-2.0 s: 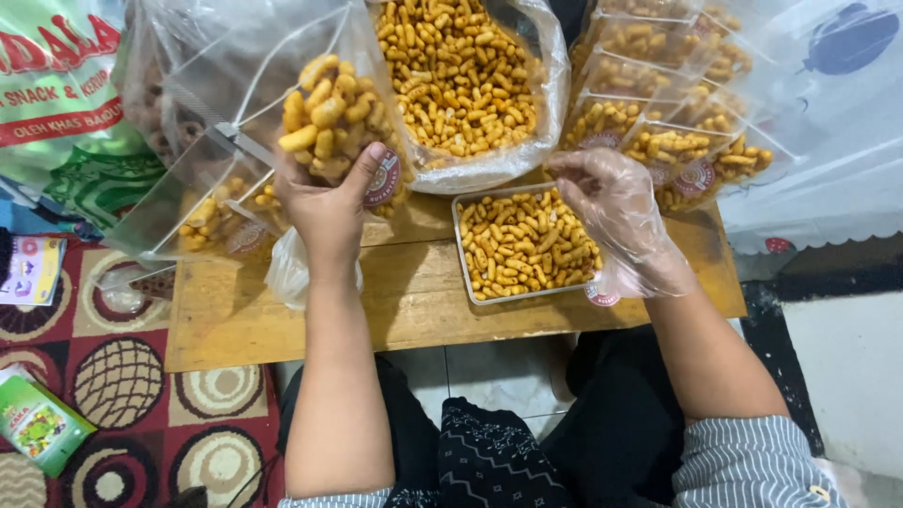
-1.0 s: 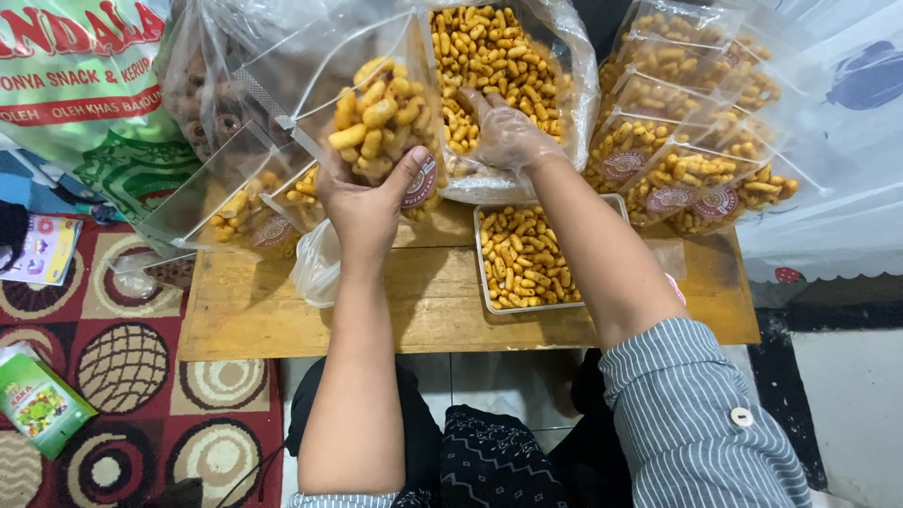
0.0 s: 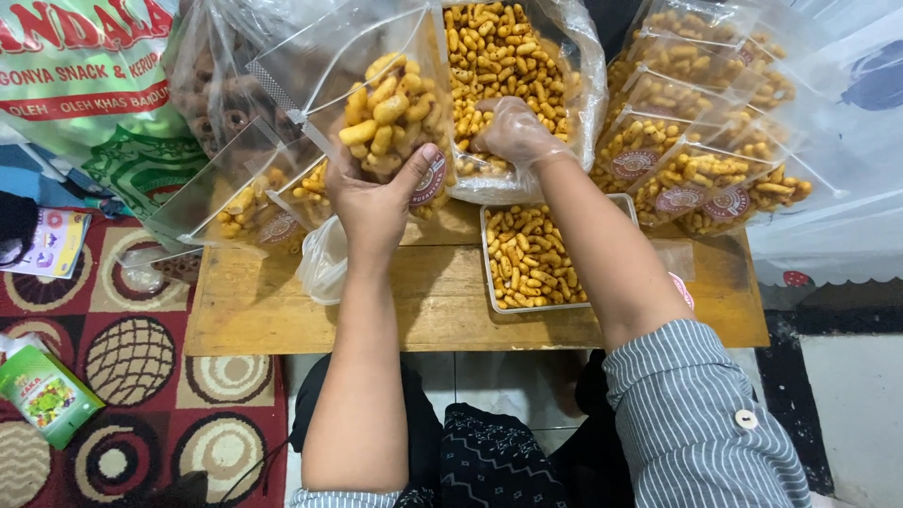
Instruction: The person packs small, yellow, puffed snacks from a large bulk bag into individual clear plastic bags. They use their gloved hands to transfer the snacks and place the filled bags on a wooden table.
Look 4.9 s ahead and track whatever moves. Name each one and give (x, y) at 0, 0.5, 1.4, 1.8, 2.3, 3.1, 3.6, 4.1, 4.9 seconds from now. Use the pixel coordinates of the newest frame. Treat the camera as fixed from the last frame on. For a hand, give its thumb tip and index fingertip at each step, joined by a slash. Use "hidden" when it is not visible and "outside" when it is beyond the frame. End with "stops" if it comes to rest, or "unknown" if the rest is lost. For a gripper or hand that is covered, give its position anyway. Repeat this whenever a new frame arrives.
clear zip pouch of yellow snacks: (389, 114) (391, 114) (410, 112) (412, 111) (409, 111) (401, 109) (396, 112) (395, 114) (403, 109)
handful of yellow puffed snacks: (484, 127) (513, 83) (569, 237) hidden hidden hidden hidden hidden hidden
left hand: (433, 147)/(372, 105) (437, 147)/(376, 104) (453, 147)/(397, 103) (454, 144)/(395, 100) (454, 146)/(394, 100) (454, 149)/(381, 96) (442, 149)/(381, 103) (442, 149)/(377, 103) (448, 147)/(385, 101)
right hand: (477, 150)/(473, 111) (495, 113)/(490, 89) (550, 253)/(548, 224) (590, 230)/(577, 214) (530, 257)/(528, 218) (489, 143)/(478, 102) (450, 137)/(439, 73) (465, 133)/(442, 99) (535, 98)/(526, 41)

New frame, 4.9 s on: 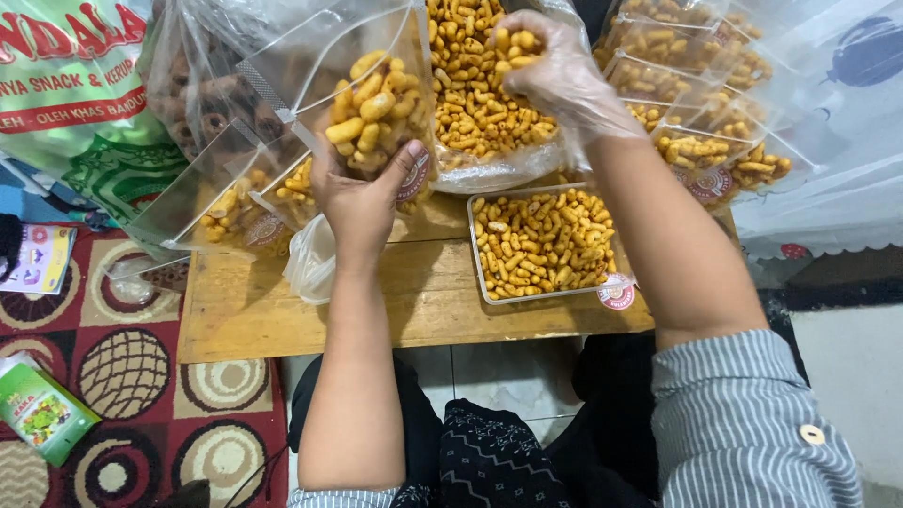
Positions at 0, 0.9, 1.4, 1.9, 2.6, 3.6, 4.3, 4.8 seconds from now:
clear zip pouch of yellow snacks: (371, 110) (383, 127) (393, 150) (430, 163) (434, 169) (468, 191) (466, 213) (462, 216)
handful of yellow puffed snacks: (516, 49) (555, 197) hidden hidden hidden hidden hidden hidden
left hand: (419, 145)/(353, 102) (437, 162)/(373, 117) (429, 194)/(391, 158) (444, 214)/(414, 166) (443, 218)/(419, 162) (450, 234)/(450, 179) (442, 239)/(465, 189) (443, 211)/(456, 197)
right hand: (506, 93)/(493, 37) (532, 226)/(537, 194) (552, 208)/(544, 176) (508, 235)/(509, 178) (546, 211)/(529, 181) (579, 169)/(556, 152) (512, 238)/(481, 209) (489, 233)/(463, 221)

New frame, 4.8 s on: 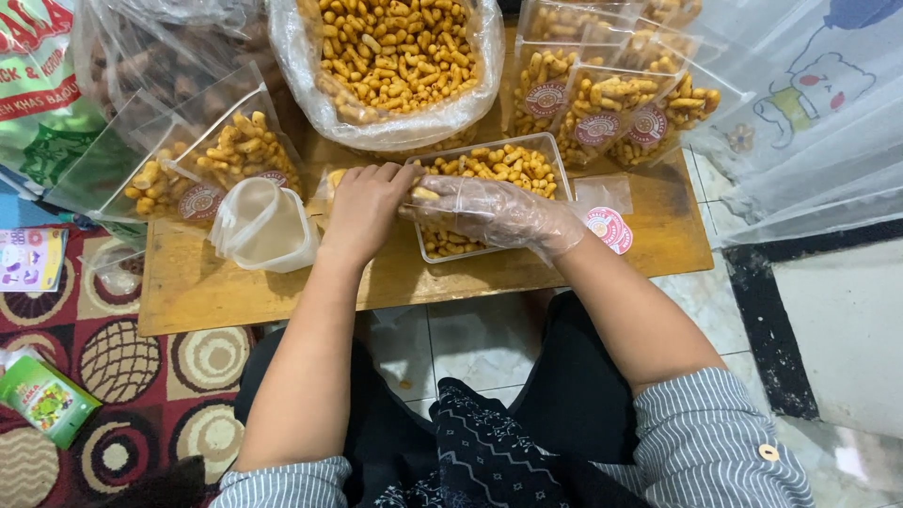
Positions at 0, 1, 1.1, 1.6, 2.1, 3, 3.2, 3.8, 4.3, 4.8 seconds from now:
clear zip pouch of yellow snacks: (420, 196) (393, 165) (379, 153) (338, 140) (352, 144) (371, 139) (374, 144) (394, 167) (403, 171) (406, 173)
left hand: (401, 192)/(413, 177) (397, 212)/(387, 164) (394, 203)/(376, 148) (368, 169)/(328, 108) (380, 177)/(347, 113) (401, 178)/(368, 128) (397, 184)/(369, 137) (410, 209)/(393, 151) (407, 214)/(397, 157) (408, 215)/(400, 159)
right hand: (444, 210)/(411, 199) (518, 188)/(501, 180) (521, 178)/(502, 172) (512, 269)/(513, 269) (502, 275)/(500, 276) (501, 224)/(483, 176) (500, 223)/(480, 184) (503, 206)/(484, 185) (501, 202)/(483, 192) (499, 186)/(491, 172)

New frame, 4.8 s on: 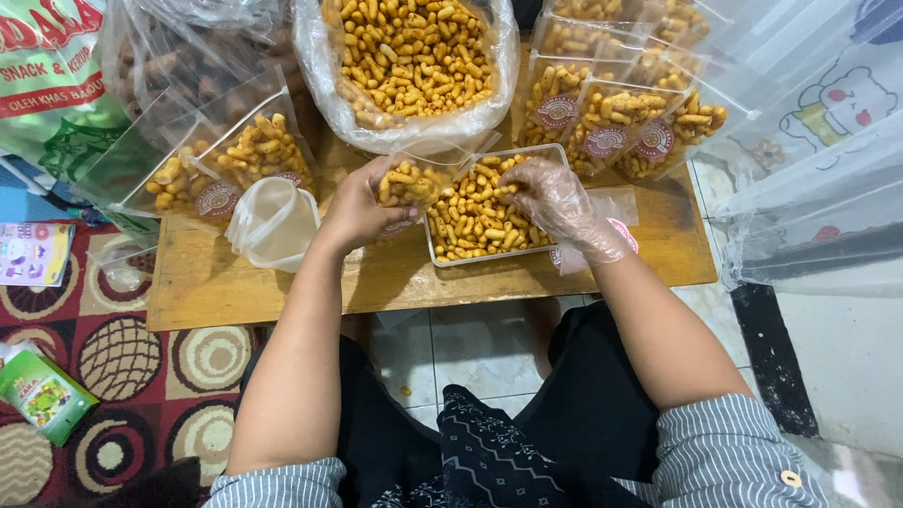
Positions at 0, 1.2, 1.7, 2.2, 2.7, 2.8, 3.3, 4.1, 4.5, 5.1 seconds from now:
clear zip pouch of yellow snacks: (418, 181) (428, 183) (428, 189) (426, 191) (431, 199) (431, 200) (431, 204) (428, 221) stops
handful of yellow puffed snacks: hidden (538, 96) (528, 112) (487, 147) (481, 155) (475, 157) (455, 183) hidden hidden hidden
left hand: (418, 221)/(413, 167) (420, 220)/(416, 174) (421, 226)/(422, 175) (419, 229)/(419, 177) (417, 240)/(427, 186) (419, 241)/(428, 185) (421, 244)/(430, 188) (417, 251)/(432, 198) (429, 252)/(437, 202) (430, 249)/(439, 201)
right hand: (506, 196)/(499, 183) (523, 108)/(523, 90) (509, 116)/(517, 95) (480, 150)/(478, 133) (475, 167)/(470, 143) (469, 171)/(464, 143) (465, 194)/(442, 167) (445, 230)/(424, 234) (451, 214)/(423, 209) (442, 224)/(415, 221)

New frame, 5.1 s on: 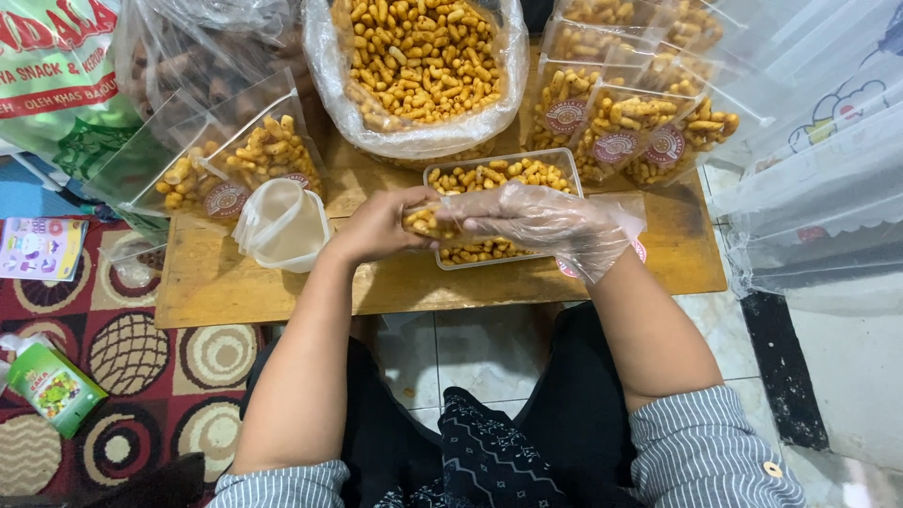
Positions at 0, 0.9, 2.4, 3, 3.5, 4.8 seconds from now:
clear zip pouch of yellow snacks: (437, 220) (439, 204) (421, 178) (423, 180) (425, 179) (430, 186)
left hand: (439, 248)/(449, 200) (433, 241)/(437, 192) (425, 215)/(419, 166) (427, 215)/(421, 169) (429, 218)/(422, 173) (421, 224)/(421, 173)
right hand: (451, 223)/(425, 219) (481, 186)/(457, 189) (511, 218)/(497, 208) (505, 237)/(479, 203) (507, 223)/(490, 204) (529, 158)/(521, 143)

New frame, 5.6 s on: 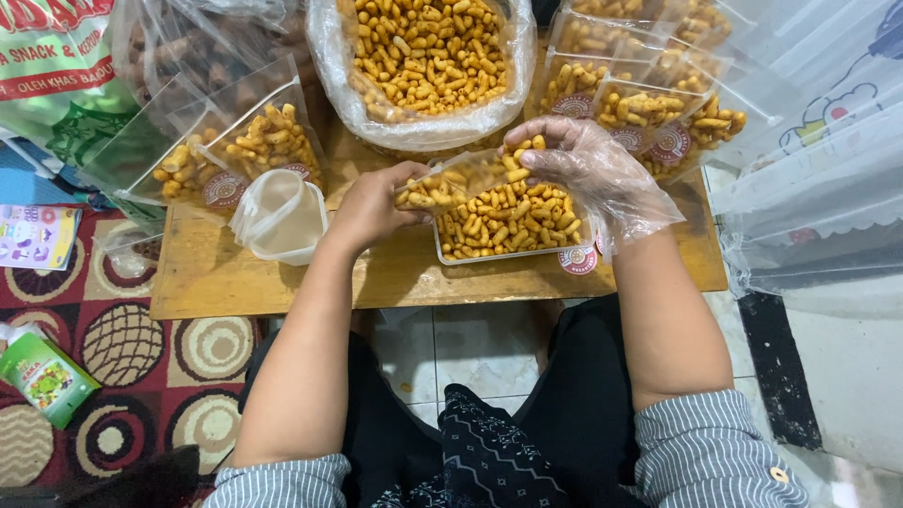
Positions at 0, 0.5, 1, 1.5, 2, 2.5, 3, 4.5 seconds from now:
clear zip pouch of yellow snacks: (444, 186) (448, 189) (449, 186) (450, 186) (448, 183) (413, 151) (445, 157) (397, 148)
handful of yellow puffed snacks: (522, 154) (519, 149) (507, 159) (500, 163) hidden hidden hidden hidden
left hand: (429, 224)/(434, 174) (428, 225)/(435, 179) (429, 225)/(433, 177) (432, 224)/(435, 175) (430, 222)/(433, 172) (423, 188)/(410, 129) (466, 194)/(449, 142) (421, 180)/(390, 116)
right hand: (521, 161)/(512, 139) (510, 150)/(508, 130) (494, 172)/(493, 147) (501, 179)/(502, 147) (507, 153)/(496, 140) (553, 115)/(549, 109) (509, 162)/(521, 116) (499, 228)/(481, 182)

